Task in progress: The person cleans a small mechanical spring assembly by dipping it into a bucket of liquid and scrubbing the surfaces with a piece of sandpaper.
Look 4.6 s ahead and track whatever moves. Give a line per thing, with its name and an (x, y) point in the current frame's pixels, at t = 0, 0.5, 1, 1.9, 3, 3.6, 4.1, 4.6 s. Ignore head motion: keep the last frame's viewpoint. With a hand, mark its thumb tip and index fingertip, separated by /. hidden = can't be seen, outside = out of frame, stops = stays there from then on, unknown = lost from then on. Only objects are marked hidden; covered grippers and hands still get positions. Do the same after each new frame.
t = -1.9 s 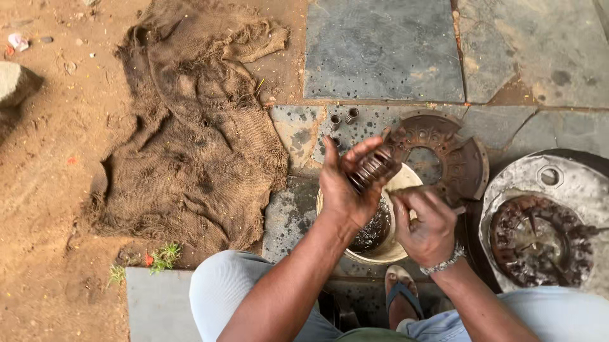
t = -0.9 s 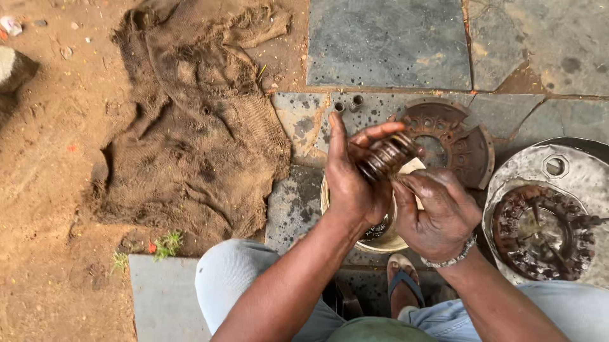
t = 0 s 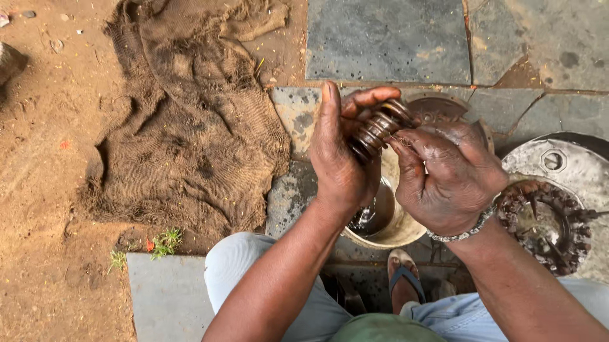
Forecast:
metal coil spring: (380, 129) (383, 138) (370, 138) (375, 138) (379, 145) (382, 129) (380, 138) (387, 147)
piece of red sandpaper: (394, 139) (396, 152) (375, 123) (400, 153) (388, 133) (412, 166) (400, 126) (410, 161)
left hand: (322, 89)/(391, 98) (328, 98)/(393, 102) (330, 93)/(406, 109) (331, 99)/(391, 106) (346, 98)/(409, 113) (317, 94)/(391, 96) (338, 103)/(404, 114) (323, 100)/(394, 109)
right hand: (397, 135)/(407, 132) (392, 147)/(400, 138) (383, 138)/(394, 136) (405, 151)/(403, 143) (403, 143)/(403, 130) (410, 164)/(407, 156) (406, 140)/(415, 134) (402, 158)/(416, 154)

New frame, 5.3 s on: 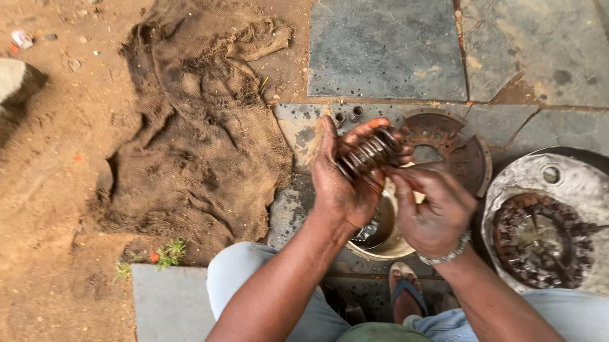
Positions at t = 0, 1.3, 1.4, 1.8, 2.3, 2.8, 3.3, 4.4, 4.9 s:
metal coil spring: (368, 154) (374, 160) (378, 159) (372, 155) (376, 165) (363, 151) (360, 157) (366, 163) (376, 171)
piece of red sandpaper: (393, 170) (422, 149) (420, 139) (388, 140) (398, 163) (405, 154) (387, 168) (366, 163) (396, 174)
left hand: (319, 119)/(382, 122) (332, 117)/(390, 118) (341, 119)/(390, 119) (334, 121)/(388, 120) (333, 124)/(384, 115) (306, 119)/(368, 114) (301, 114)/(367, 120) (365, 187)/(364, 104) (311, 132)/(379, 119)
right hand: (390, 171)/(395, 166) (411, 144)/(415, 139) (413, 139)/(417, 134) (402, 144)/(406, 140) (397, 151)/(403, 147) (406, 160)/(414, 157) (395, 169)/(393, 165) (389, 180)/(382, 171) (397, 170)/(407, 164)

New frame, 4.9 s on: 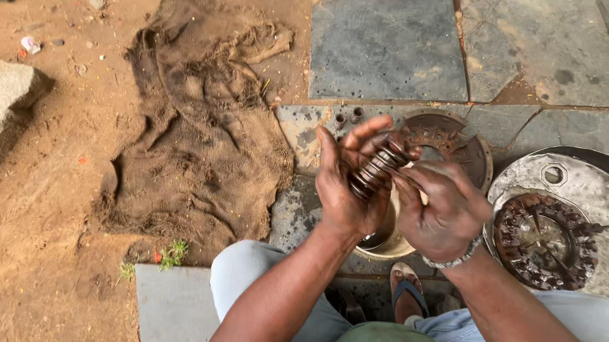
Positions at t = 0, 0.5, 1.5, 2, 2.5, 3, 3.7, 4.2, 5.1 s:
metal coil spring: (378, 169) (366, 167) (365, 154) (368, 154) (374, 159) (379, 170) (369, 170) (375, 157) (365, 162)
piece of red sandpaper: (398, 172) (381, 164) (389, 171) (400, 169) (419, 150) (398, 170) (371, 151) (379, 165) (392, 186)
left hand: (313, 131)/(381, 117) (300, 131)/(375, 130) (330, 128)/(378, 130) (333, 129)/(382, 131) (333, 123)/(388, 118) (329, 129)/(386, 136) (328, 130)/(394, 135) (353, 171)/(373, 107) (322, 129)/(381, 131)
right hand: (399, 168)/(408, 162) (386, 160)/(396, 155) (392, 170)/(393, 165) (397, 171)/(398, 170) (405, 151)/(416, 147) (398, 163)/(398, 154) (386, 159)/(387, 153) (381, 178)/(383, 170) (396, 184)/(401, 184)

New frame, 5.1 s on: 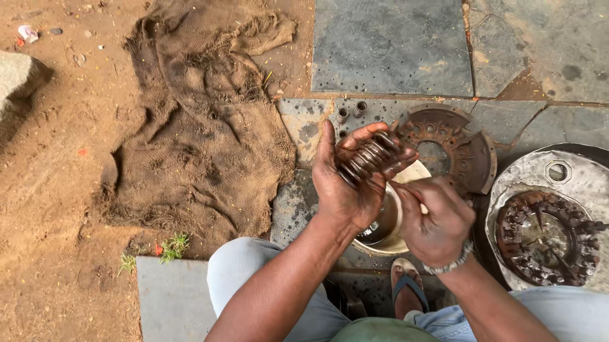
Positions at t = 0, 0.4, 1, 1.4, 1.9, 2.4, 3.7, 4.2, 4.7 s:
metal coil spring: (368, 159) (370, 162) (381, 170) (376, 179) (385, 160) (375, 161) (362, 163) (382, 162) (375, 167)
piece of red sandpaper: (395, 184) (389, 171) (379, 155) (377, 158) (401, 188) (386, 183) (365, 145) (400, 179) (415, 196)
left hand: (325, 124)/(386, 128) (325, 126)/(381, 128) (334, 126)/(401, 134) (343, 133)/(395, 138) (333, 126)/(403, 131) (324, 128)/(386, 128) (339, 129)/(387, 134) (338, 124)/(397, 132) (337, 136)/(394, 145)
right hand: (399, 182)/(404, 182) (385, 163)/(396, 165) (393, 166)/(403, 163) (390, 164)/(397, 165) (401, 180)/(410, 181) (385, 177)/(392, 174) (382, 152)/(388, 152) (402, 178)/(417, 177) (405, 194)/(413, 189)

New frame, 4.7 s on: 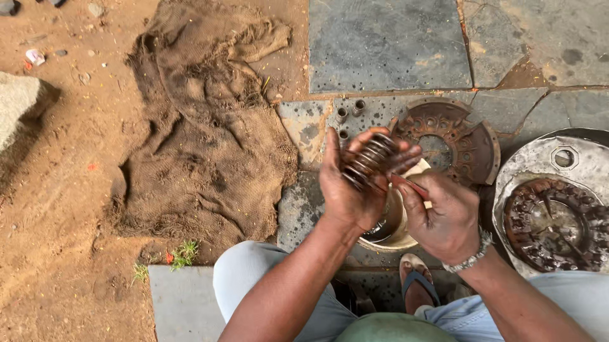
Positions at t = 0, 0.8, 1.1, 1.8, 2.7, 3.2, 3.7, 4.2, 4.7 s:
metal coil spring: (369, 161) (380, 159) (378, 152) (367, 142) (374, 148) (363, 156) (361, 148) (356, 131) (366, 131)
piece of red sandpaper: (411, 187) (422, 185) (386, 163) (418, 167) (404, 157) (365, 141) (372, 158) (378, 152) (372, 146)
left hand: (331, 131)/(387, 138) (341, 123)/(400, 130) (342, 128)/(398, 130) (320, 120)/(381, 116) (355, 117)/(398, 120) (344, 121)/(385, 120) (320, 120)/(371, 117) (313, 112)/(373, 110) (325, 122)/(379, 116)
right hand: (401, 186)/(408, 180) (411, 181)/(420, 168) (388, 165)/(397, 159) (416, 173)/(420, 167) (396, 154)/(409, 153) (375, 144)/(385, 148) (368, 157)/(371, 152) (381, 158)/(386, 153) (365, 150)/(370, 147)

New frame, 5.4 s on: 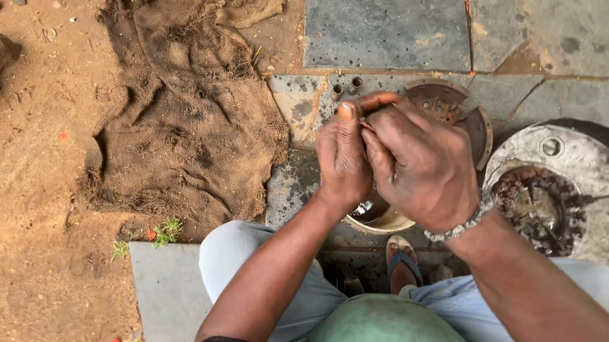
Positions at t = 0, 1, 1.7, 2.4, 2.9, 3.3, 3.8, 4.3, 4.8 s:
metal coil spring: hidden (379, 139) (371, 129) (370, 127) (372, 127) (374, 142) (361, 135) (355, 126) (376, 144)
piece of red sandpaper: (366, 124) (415, 122) (391, 165) (372, 138) (432, 150) (405, 121) (365, 122) (362, 117) (430, 151)
left hand: (342, 105)/(391, 105) (338, 104)/(387, 97) (321, 98)/(386, 97) (318, 98)/(380, 99) (317, 101)/(378, 100) (346, 98)/(396, 108) (333, 105)/(379, 95) (320, 101)/(371, 90) (321, 105)/(377, 103)
right hand: (377, 138)/(386, 140) (401, 116)/(404, 116) (384, 153)/(391, 148) (373, 139)/(376, 137) (421, 149)/(421, 151) (393, 130)/(406, 131) (375, 146)/(382, 144) (373, 133)/(374, 124) (424, 149)/(423, 146)

